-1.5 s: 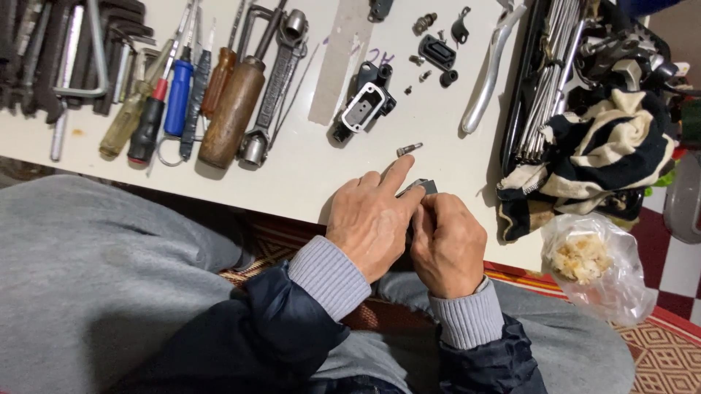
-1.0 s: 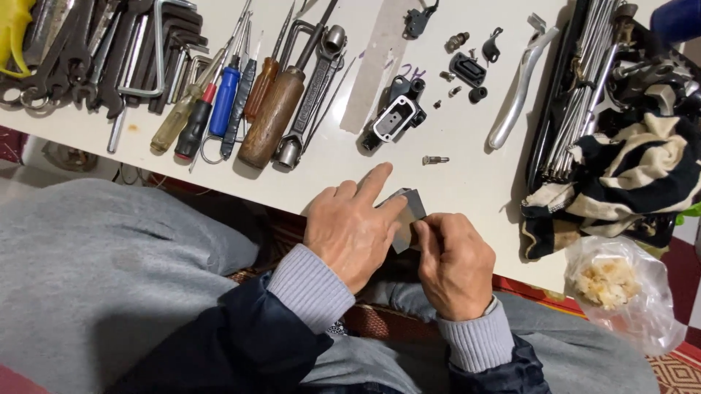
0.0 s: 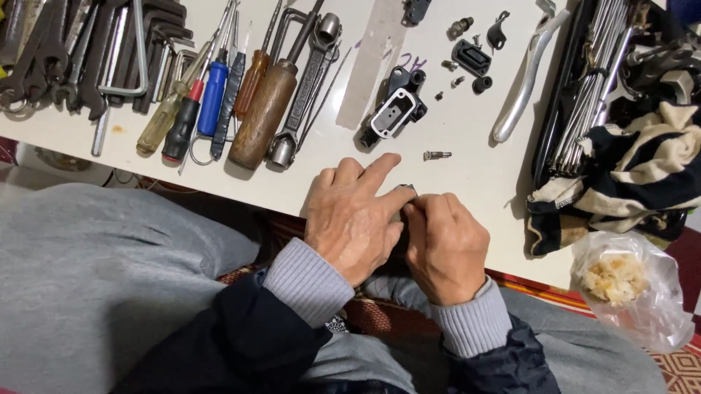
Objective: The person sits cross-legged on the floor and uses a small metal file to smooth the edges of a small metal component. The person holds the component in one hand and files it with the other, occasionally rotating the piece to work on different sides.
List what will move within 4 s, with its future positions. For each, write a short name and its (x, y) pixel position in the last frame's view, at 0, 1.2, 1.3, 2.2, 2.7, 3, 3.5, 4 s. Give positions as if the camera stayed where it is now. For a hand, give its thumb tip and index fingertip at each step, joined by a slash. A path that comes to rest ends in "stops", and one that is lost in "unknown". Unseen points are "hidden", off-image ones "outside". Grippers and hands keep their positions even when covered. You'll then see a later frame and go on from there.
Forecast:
small round metal component: hidden (419, 225) (419, 231) (446, 233) (408, 225) (426, 223) (421, 224) (416, 219)
right hand: (409, 205)/(416, 210) (423, 221)/(430, 224) (426, 230)/(432, 230) (456, 232)/(446, 234) (419, 220)/(426, 219) (438, 226)/(433, 221) (418, 232)/(430, 223) (423, 220)/(428, 222)

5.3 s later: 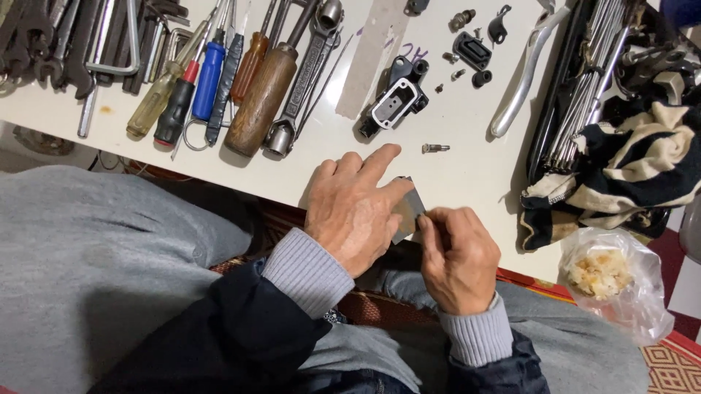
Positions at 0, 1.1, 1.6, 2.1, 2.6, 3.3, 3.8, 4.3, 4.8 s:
small round metal component: (418, 221) (450, 233) (415, 221) (418, 222) (416, 220) (423, 213) (419, 216) stops
right hand: (425, 220)/(429, 220) (456, 233)/(444, 235) (419, 223)/(424, 220) (421, 232)/(425, 222) (420, 228)/(423, 222) (432, 225)/(433, 211) (420, 226)/(423, 221) stops

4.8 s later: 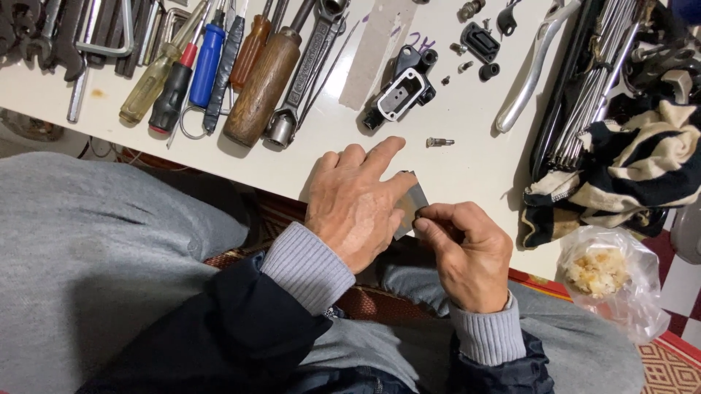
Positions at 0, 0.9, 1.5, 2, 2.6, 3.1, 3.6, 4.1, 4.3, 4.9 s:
small round metal component: (419, 213) (419, 203) (422, 208) (420, 203) (421, 206) (496, 229) (486, 226) (416, 212) stops
right hand: (422, 224)/(424, 216) (425, 207)/(427, 203) (429, 209)/(432, 204) (425, 205)/(430, 202) (425, 209)/(429, 205) (504, 230)/(495, 228) (496, 225)/(486, 221) (425, 217)/(423, 209) (427, 225)/(422, 212) (422, 216)/(427, 213)

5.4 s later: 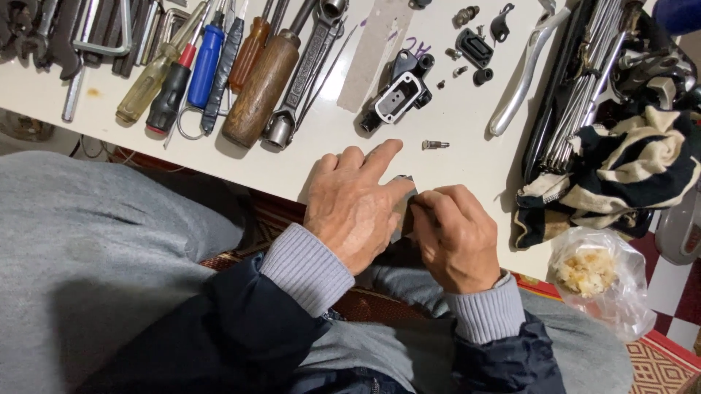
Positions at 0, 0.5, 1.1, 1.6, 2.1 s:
right hand: (419, 205)/(421, 198) (419, 216)/(420, 210) (418, 202)/(418, 195) (418, 222)/(419, 213) (417, 197)/(417, 199)

